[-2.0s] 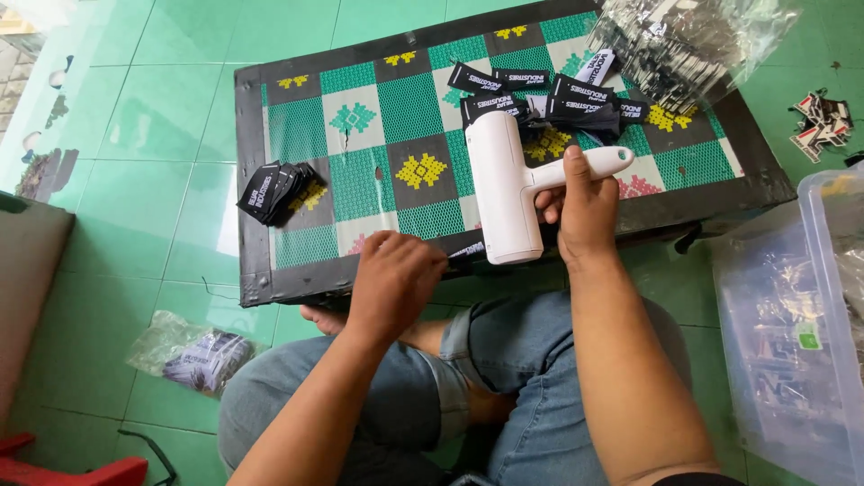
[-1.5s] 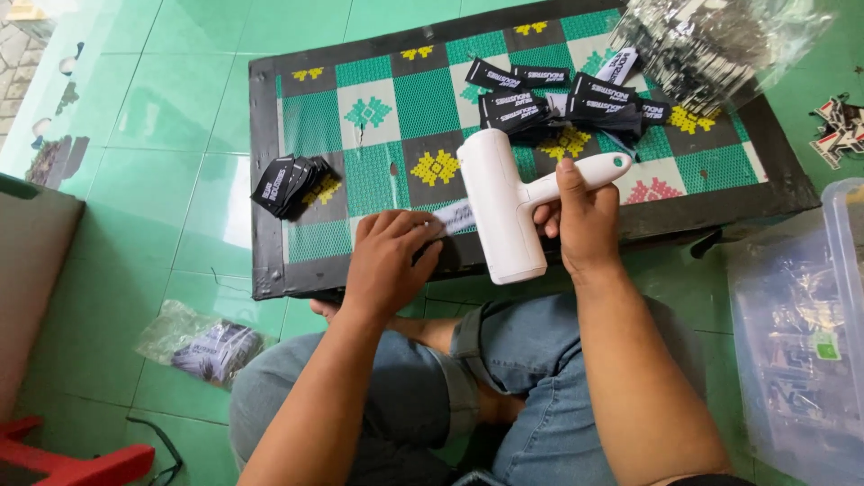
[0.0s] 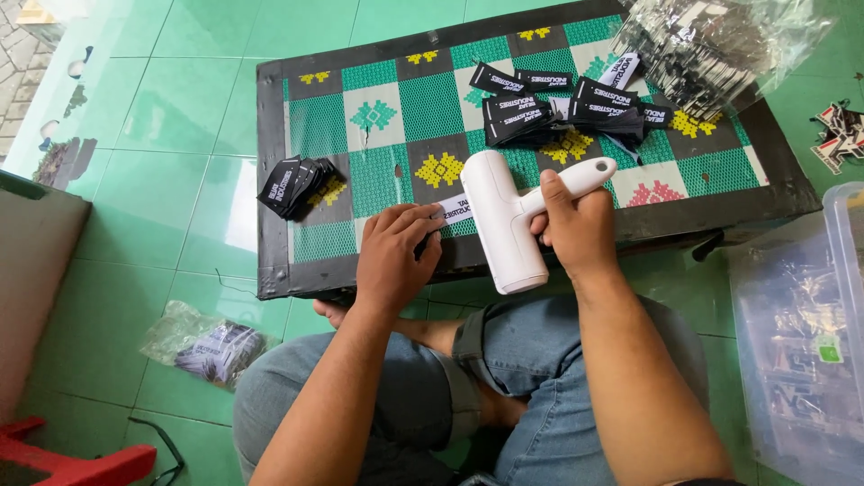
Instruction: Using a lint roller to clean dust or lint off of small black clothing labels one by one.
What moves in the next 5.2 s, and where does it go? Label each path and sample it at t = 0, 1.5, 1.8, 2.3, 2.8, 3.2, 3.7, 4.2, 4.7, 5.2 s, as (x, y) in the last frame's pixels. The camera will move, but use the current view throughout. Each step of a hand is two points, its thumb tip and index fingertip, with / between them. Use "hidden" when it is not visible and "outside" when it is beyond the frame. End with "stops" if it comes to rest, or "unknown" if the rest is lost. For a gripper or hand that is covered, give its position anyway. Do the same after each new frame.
white lint roller: (516, 215) (525, 204) (526, 203) (506, 212) (491, 219) (512, 211) (524, 213) (498, 218) (505, 216) (525, 203)
black clothing label with white back: (451, 209) (430, 202) (431, 197) (440, 198) (437, 207) (445, 206) (447, 205) (441, 206) (440, 206) (450, 207)
left hand: (438, 235)/(442, 223) (460, 245)/(425, 204) (453, 240)/(421, 206) (467, 251)/(442, 208) (428, 234)/(436, 216) (431, 233)/(438, 216) stops
right hand: (548, 171)/(532, 219) (570, 162)/(549, 197) (573, 162)/(549, 197) (548, 169)/(528, 210) (518, 177)/(509, 226) (552, 170)/(533, 217) (557, 170)/(543, 220) (527, 176)/(517, 225) (540, 171)/(520, 225) (571, 164)/(551, 203)

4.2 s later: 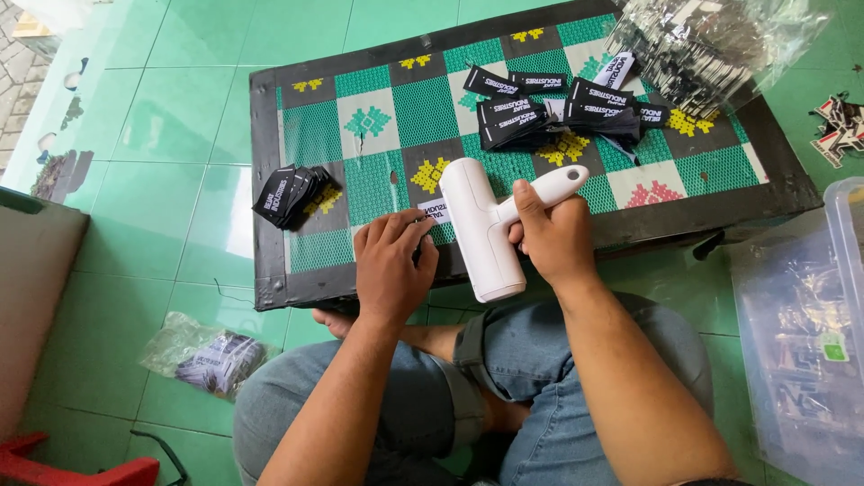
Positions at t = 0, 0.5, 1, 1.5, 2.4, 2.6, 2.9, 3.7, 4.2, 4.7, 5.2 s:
white lint roller: (494, 223) (501, 221) (521, 207) (533, 194) (531, 193) (530, 194) (527, 196) (528, 197) (527, 196) (584, 165) (586, 162)
black clothing label with white back: (436, 212) (436, 212) (445, 212) (461, 244) (420, 237) (380, 227) (277, 180) (291, 184) (298, 179) (286, 189) (286, 189)
left hand: (428, 238)/(432, 223) (427, 239)/(431, 225) (433, 240)/(430, 227) (443, 274)/(446, 262) (407, 245)/(402, 222) (370, 233)/(369, 220) (268, 187)/(251, 172) (307, 211)/(284, 162) (313, 201)/(300, 158) (425, 158)/(415, 133) (467, 124)/(469, 119)
right hand: (522, 180)/(514, 229) (535, 175)/(517, 230) (566, 166)/(547, 206) (593, 156)/(563, 186) (590, 156)/(564, 187) (587, 156)/(564, 186) (584, 156)/(559, 188) (580, 157)/(555, 191) (580, 158)/(553, 193) (662, 147)/(621, 172) (660, 139)/(612, 166)

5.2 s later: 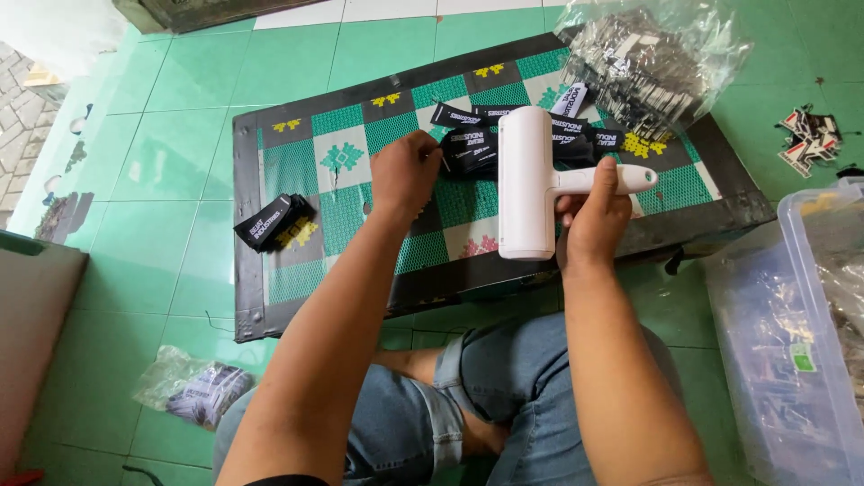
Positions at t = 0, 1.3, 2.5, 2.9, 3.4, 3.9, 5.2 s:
white lint roller: (543, 184) (532, 189) (525, 196) (499, 218) (459, 251) (477, 245) (454, 257)
black clothing label with white back: (467, 144) (432, 137) (404, 231) (411, 234) (406, 242) (418, 238) (399, 242)
left hand: (435, 153)/(437, 148) (397, 165)/(401, 150) (398, 262)/(402, 243) (402, 263)/(400, 247) (400, 259)/(402, 246) (418, 269)/(419, 245) (403, 264)/(405, 252)
right hand: (608, 160)/(568, 187) (596, 162)/(558, 193) (582, 168)/(553, 196) (554, 177)/(527, 220) (480, 206)/(477, 255) (501, 200)/(496, 250) (476, 214)/(473, 261)

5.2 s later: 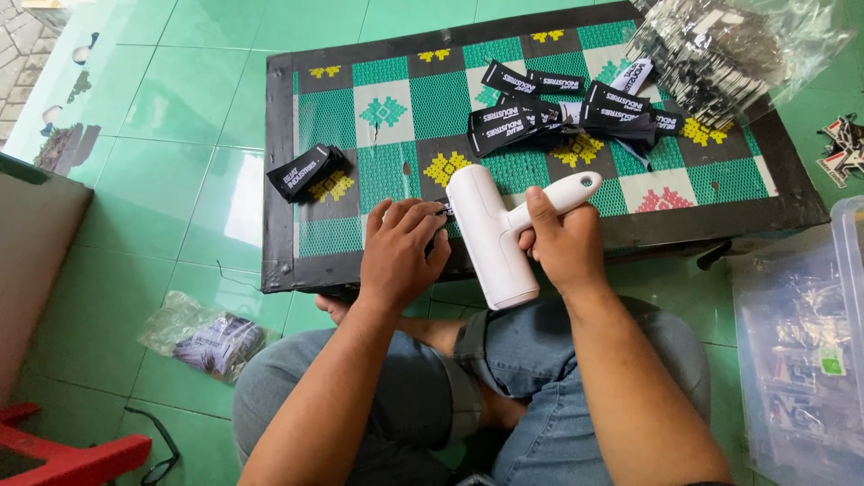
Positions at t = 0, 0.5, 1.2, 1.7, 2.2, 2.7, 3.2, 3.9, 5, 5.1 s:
white lint roller: (504, 229) (530, 220) (556, 210) (527, 229) (506, 228) (555, 202) (546, 204) (500, 225) (521, 221) (509, 229)
black clothing label with white back: (445, 208) (457, 206) (458, 206) (454, 207) (446, 208) (423, 211) (399, 214) (439, 206) (455, 205) (449, 206)
left hand: (443, 232)/(446, 220) (443, 231)/(443, 222) (442, 229)/(440, 221) (442, 229)/(440, 221) (440, 230)/(440, 222) (452, 233)/(437, 205) (408, 211)/(399, 201) (445, 234)/(441, 212) stops
right hand: (534, 186)/(522, 236) (573, 175)/(552, 224) (606, 168)/(584, 208) (557, 182)/(548, 233) (536, 188)/(526, 236) (610, 161)/(583, 199) (601, 166)/(575, 196) (539, 183)/(518, 229) (563, 178)/(540, 225) (542, 185)/(528, 234)

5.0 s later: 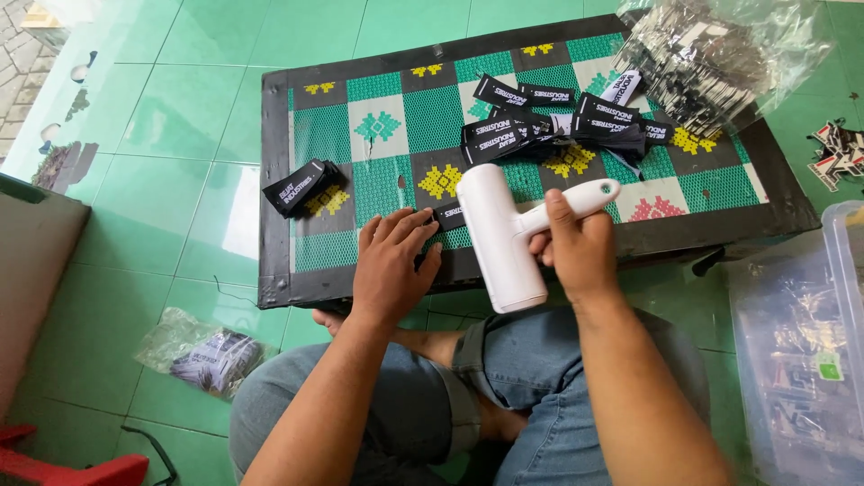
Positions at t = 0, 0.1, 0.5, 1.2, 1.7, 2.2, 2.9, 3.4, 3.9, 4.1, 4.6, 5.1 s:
white lint roller: (514, 231) (503, 239) (551, 206) (532, 213) (493, 241) (504, 233) (528, 221) (522, 221) (496, 236) (498, 239) (502, 239) (514, 238)
black clothing label with white back: (450, 216) (443, 218) (474, 243) (449, 237) (436, 224) (444, 217) (414, 202) (435, 215) (436, 212) (436, 221) (438, 220) (445, 221)
left hand: (439, 245)/(439, 227) (439, 246)/(439, 226) (464, 290)/(460, 267) (424, 228)/(420, 206) (442, 247)/(439, 228) (438, 243)/(438, 225) (434, 239)/(420, 213) (441, 244)/(427, 223) (457, 260)/(441, 227) (440, 254)/(439, 229) (436, 250)/(439, 229) (434, 250)/(438, 231)
right hand: (554, 188)/(534, 235) (534, 196)/(522, 244) (609, 172)/(583, 202) (586, 176)/(563, 205) (532, 201)/(518, 235) (539, 193)/(523, 239) (574, 181)/(555, 217) (569, 181)/(550, 215) (532, 193)/(516, 234) (525, 194)/(515, 244) (534, 196)/(521, 247) (537, 195)/(532, 247)

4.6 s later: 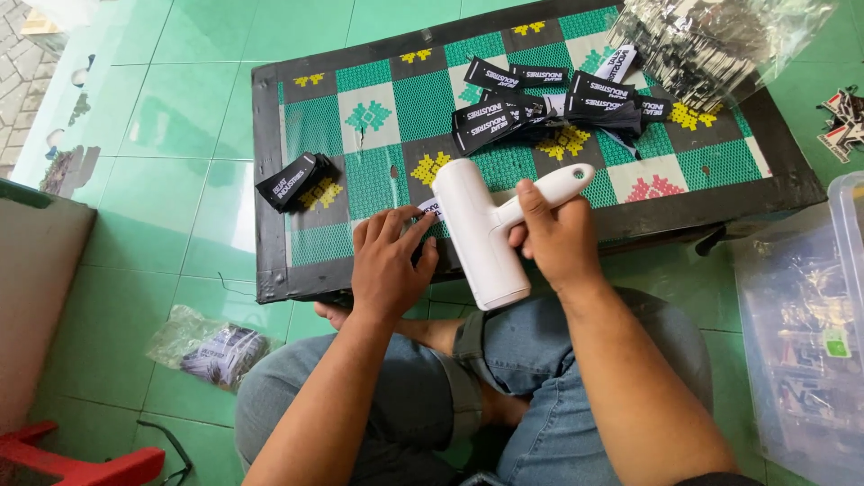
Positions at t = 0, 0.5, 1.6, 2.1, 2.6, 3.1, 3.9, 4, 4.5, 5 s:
white lint roller: (493, 227) (506, 225) (499, 225) (495, 224) (489, 229) (530, 193) (534, 194) (540, 186) (568, 164) (569, 164)
black clothing label with white back: (431, 209) (438, 210) (434, 212) (433, 210) (430, 212) (450, 223) (288, 181) stops
left hand: (430, 240)/(432, 219) (427, 240)/(431, 220) (427, 239)/(431, 220) (427, 239)/(431, 222) (427, 240)/(430, 220) (460, 269)/(439, 235) (265, 183)/(231, 167) (301, 186)/(276, 168) (472, 134)/(464, 114) (476, 132)/(470, 129)
right hand: (523, 181)/(513, 234) (527, 180)/(524, 234) (522, 180)/(517, 231) (520, 179)/(514, 229) (514, 182)/(508, 234) (580, 153)/(561, 188) (584, 152)/(563, 185) (595, 147)/(570, 182) (641, 140)/(604, 166) (638, 141)/(603, 162)

